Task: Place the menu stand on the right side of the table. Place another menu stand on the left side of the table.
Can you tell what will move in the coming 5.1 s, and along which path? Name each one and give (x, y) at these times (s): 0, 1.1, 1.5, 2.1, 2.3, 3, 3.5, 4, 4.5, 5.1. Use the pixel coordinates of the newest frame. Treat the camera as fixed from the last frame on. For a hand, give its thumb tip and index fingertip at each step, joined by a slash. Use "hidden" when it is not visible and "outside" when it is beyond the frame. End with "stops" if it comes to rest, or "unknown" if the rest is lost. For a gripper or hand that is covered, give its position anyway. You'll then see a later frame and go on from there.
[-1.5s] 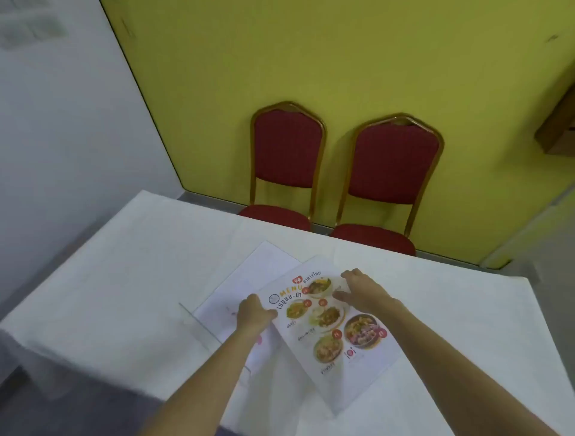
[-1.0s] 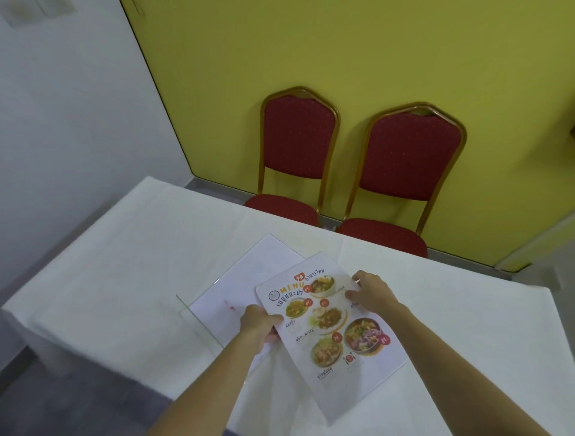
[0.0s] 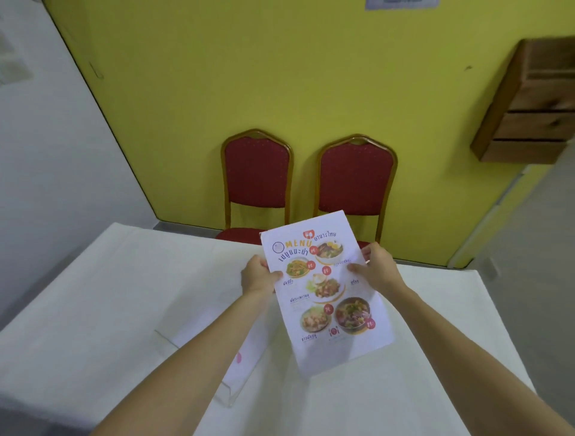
Thai food menu stand: (327, 293) (348, 296) (352, 295) (353, 299) stops
Chinese food menu stand: (216, 324) (216, 324) (216, 324) (216, 324) (216, 324) (216, 324) (204, 325) (203, 319) (201, 316) (157, 300)
left hand: (280, 276)/(270, 269) (308, 277)/(298, 271) (312, 275)/(302, 271) (312, 277)/(302, 275) (312, 278)/(302, 276) (250, 321)/(245, 320) (193, 320)/(185, 315) (200, 323)/(194, 312) (207, 334)/(196, 309) (224, 332)/(220, 331)
right hand: (349, 265)/(362, 257) (396, 286)/(406, 289) (400, 284)/(408, 287) (401, 292)/(411, 298) (401, 293)/(410, 300) (330, 362)/(334, 371) (251, 359)/(259, 362) (248, 358)/(264, 352) (252, 351)/(249, 353) (262, 298)/(222, 315)

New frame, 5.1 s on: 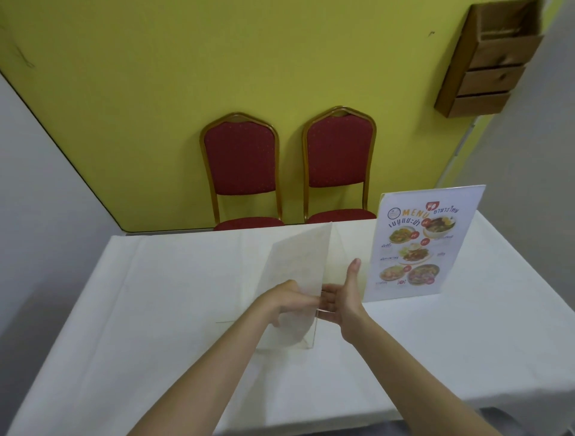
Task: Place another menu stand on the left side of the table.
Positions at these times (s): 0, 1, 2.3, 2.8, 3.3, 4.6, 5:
Chinese food menu stand: (295, 279) (298, 284) (307, 246) (310, 250) (311, 252) (306, 257) (305, 257)
left hand: (330, 301)/(314, 305) (272, 274)/(285, 272) (262, 257)/(258, 257) (267, 261)/(261, 261) (270, 262)/(263, 261) (270, 267)/(264, 263) (276, 269)/(263, 261)
right hand: (356, 261)/(312, 290) (309, 280)/(307, 287) (344, 253)/(341, 253) (349, 253)/(346, 253) (351, 255)/(349, 256) (352, 257)/(349, 258) (347, 257)/(350, 252)

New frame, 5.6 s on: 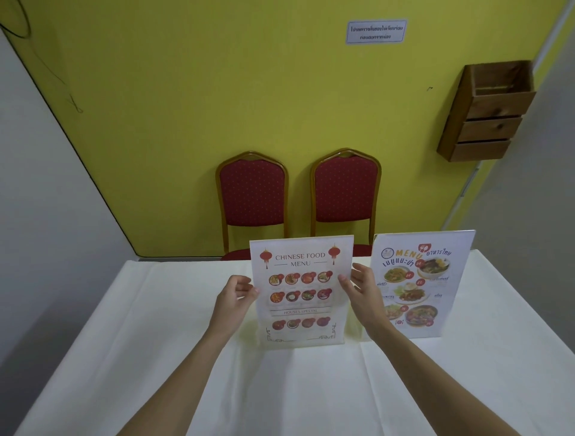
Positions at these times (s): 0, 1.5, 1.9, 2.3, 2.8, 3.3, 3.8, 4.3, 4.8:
Chinese food menu stand: (301, 293) (227, 262) (156, 241) (137, 237) (147, 238) stops
left hand: (258, 287)/(250, 282) (179, 250)/(179, 252) (108, 228)/(108, 229) (92, 223)/(94, 225) (103, 224)/(103, 228) (106, 225)/(107, 228) (109, 226)/(109, 222) (107, 265)/(102, 263) (240, 279)/(238, 275)
right hand: (340, 274)/(351, 265) (270, 241)/(270, 242) (197, 226)/(198, 227) (171, 225)/(171, 225) (180, 226)/(182, 226) (180, 224)/(181, 225) (181, 224)/(185, 221) (197, 240)/(205, 237) (298, 280)/(301, 279)

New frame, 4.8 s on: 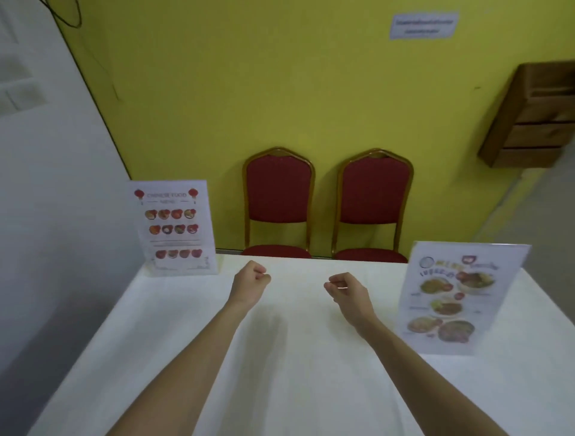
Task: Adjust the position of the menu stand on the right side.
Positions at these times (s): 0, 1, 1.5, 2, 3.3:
Thai food menu stand: (454, 300) (478, 305) (478, 304) (488, 290) (542, 233)
left hand: (267, 276)/(265, 272) (422, 290)/(413, 279) (406, 285)/(399, 285) (420, 269)/(418, 270) (478, 229)/(479, 228)
right hand: (327, 283)/(330, 282) (517, 289)/(523, 283) (501, 292)/(498, 295) (519, 287)/(512, 291) (555, 233)/(550, 235)

